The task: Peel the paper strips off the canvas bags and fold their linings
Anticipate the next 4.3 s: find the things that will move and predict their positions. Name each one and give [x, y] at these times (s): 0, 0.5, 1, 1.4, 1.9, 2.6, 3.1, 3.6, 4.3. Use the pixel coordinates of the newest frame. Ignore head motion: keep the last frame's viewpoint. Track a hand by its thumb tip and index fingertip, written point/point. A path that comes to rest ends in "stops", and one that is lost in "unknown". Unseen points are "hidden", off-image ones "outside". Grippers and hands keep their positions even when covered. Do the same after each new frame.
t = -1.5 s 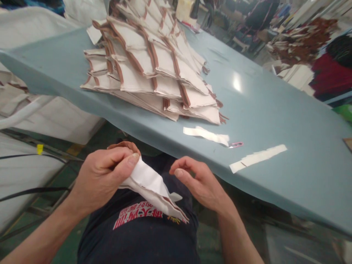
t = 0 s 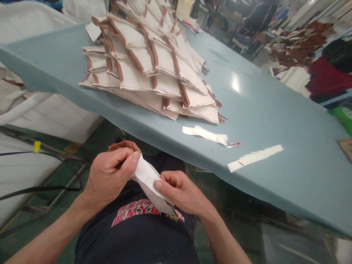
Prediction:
cream canvas bag with brown lining: [144, 183] [143, 183] [141, 184] [140, 184] [140, 177] [140, 178] [139, 177] [139, 176] [135, 179]
white paper strip: [150, 179] [151, 178] [147, 178] [147, 177] [149, 175] [150, 177] [149, 175] [148, 173] [143, 175]
left hand: [138, 153]/[133, 173] [137, 152]/[134, 173] [138, 152]/[131, 174] [141, 155]/[133, 174] [147, 157]/[140, 174] [152, 159]/[142, 173] [151, 158]/[143, 171] [146, 156]/[145, 159] [136, 160]/[134, 159]
right hand: [147, 185]/[166, 194] [146, 191]/[164, 198] [144, 194]/[159, 199] [144, 191]/[156, 196] [150, 185]/[156, 193] [150, 184]/[155, 192] [150, 184]/[154, 192] [151, 181]/[154, 189] [146, 186]/[150, 193]

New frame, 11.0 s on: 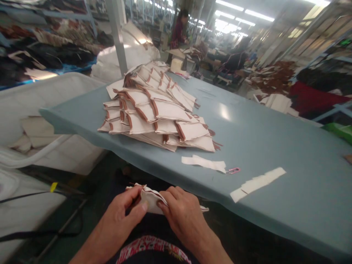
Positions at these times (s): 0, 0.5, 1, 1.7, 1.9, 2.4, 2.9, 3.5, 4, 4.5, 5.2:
cream canvas bag with brown lining: [152, 202] [147, 218] [139, 220] [141, 210] [142, 209] [140, 207] [130, 217] [132, 215] [140, 196] [147, 200] [156, 206]
left hand: [146, 197]/[150, 200] [144, 214]/[147, 226] [136, 220]/[136, 231] [146, 214]/[147, 236] [149, 217]/[151, 235] [150, 215]/[143, 238] [136, 213]/[127, 235] [132, 199]/[130, 217] [143, 200]/[144, 215] unknown
right hand: [159, 199]/[157, 202] [137, 219]/[149, 212] [136, 215]/[144, 215] [149, 215]/[153, 216] [147, 217]/[155, 216] [145, 216]/[152, 218] [134, 225]/[138, 232] [138, 218]/[140, 220] [146, 209]/[155, 213] [191, 172]/[192, 169] [187, 156]/[186, 158]

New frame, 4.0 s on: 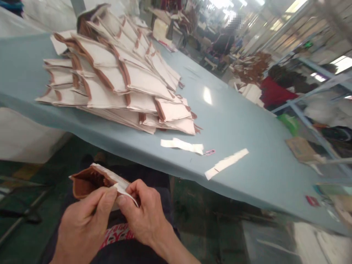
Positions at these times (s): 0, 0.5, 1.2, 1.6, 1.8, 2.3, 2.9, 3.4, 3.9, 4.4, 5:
cream canvas bag with brown lining: [105, 187] [114, 190] [127, 195] [125, 196] [121, 195] [135, 184] [141, 182] [141, 181] [141, 183] [140, 201] [109, 226]
white paper strip: [187, 146] [187, 146] [187, 146] [188, 147] [187, 146] [180, 147] [183, 143] [214, 142] [234, 128] [177, 155] [130, 177]
small stack of white paper strips: [181, 145] [181, 145] [181, 145] [181, 145] [185, 146] [171, 147] [168, 147] [173, 146] [173, 147] [167, 150] [167, 150]
right hand: [112, 201]/[125, 203] [170, 156]/[171, 153] [166, 140]/[165, 142] [166, 144]/[165, 146] [166, 142]/[166, 147] [163, 144]/[166, 150] [193, 135]/[190, 138] [237, 124]/[231, 125] [266, 104]/[257, 105] [189, 128]/[189, 142] [148, 145]/[122, 163]

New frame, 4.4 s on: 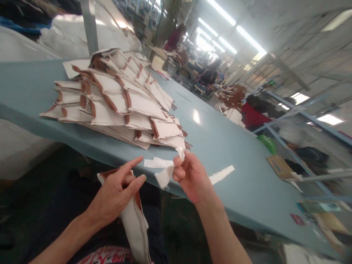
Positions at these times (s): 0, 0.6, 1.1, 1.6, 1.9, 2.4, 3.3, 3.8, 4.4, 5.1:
cream canvas bag with brown lining: [131, 216] [101, 238] [112, 237] [92, 222] [101, 225] [107, 235] [103, 240] [99, 227] [99, 241] [112, 189]
white paper strip: [169, 169] [123, 188] [126, 184] [125, 182] [126, 180] [116, 195] [118, 214] [117, 202] [110, 203] [179, 159]
left hand: [142, 174]/[140, 160] [118, 201]/[117, 217] [118, 200]/[121, 205] [117, 198]/[111, 214] [119, 198]/[111, 220] [117, 197]/[119, 198] [117, 199]/[111, 214] [114, 199]/[118, 211] [118, 205]/[111, 220] [112, 156]/[110, 167]
right hand: [180, 146]/[180, 157] [147, 159]/[121, 174] [128, 171]/[119, 192] [128, 180]/[124, 194] [128, 180]/[131, 195] [115, 197]/[113, 206] [113, 207]/[131, 216] [117, 205]/[116, 218] [113, 208]/[112, 219] [198, 150]/[191, 150]

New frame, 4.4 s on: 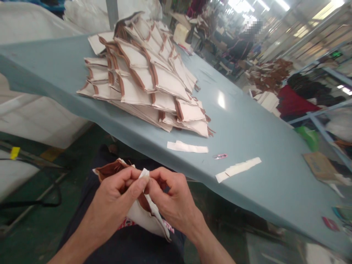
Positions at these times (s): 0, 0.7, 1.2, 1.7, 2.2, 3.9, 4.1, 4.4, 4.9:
cream canvas bag with brown lining: [136, 205] [141, 164] [123, 150] [122, 148] [118, 145] [145, 184] [141, 187] [139, 185] [124, 193]
white paper strip: [144, 176] [206, 142] [195, 133] [206, 141] [224, 154] [148, 198] [146, 188] [153, 185] [146, 184]
white paper strip: hidden [161, 141] [151, 126] [150, 128] [141, 125] [144, 126] stops
left hand: [150, 178]/[143, 190] [140, 134]/[137, 144] [127, 117]/[123, 123] [128, 117]/[121, 120] [119, 111]/[111, 110] [163, 189]/[155, 204] [168, 196]/[158, 199] [164, 192]/[157, 193] [129, 186]/[121, 177]
right hand: [146, 180]/[145, 190] [231, 134]/[221, 134] [219, 119]/[215, 127] unknown

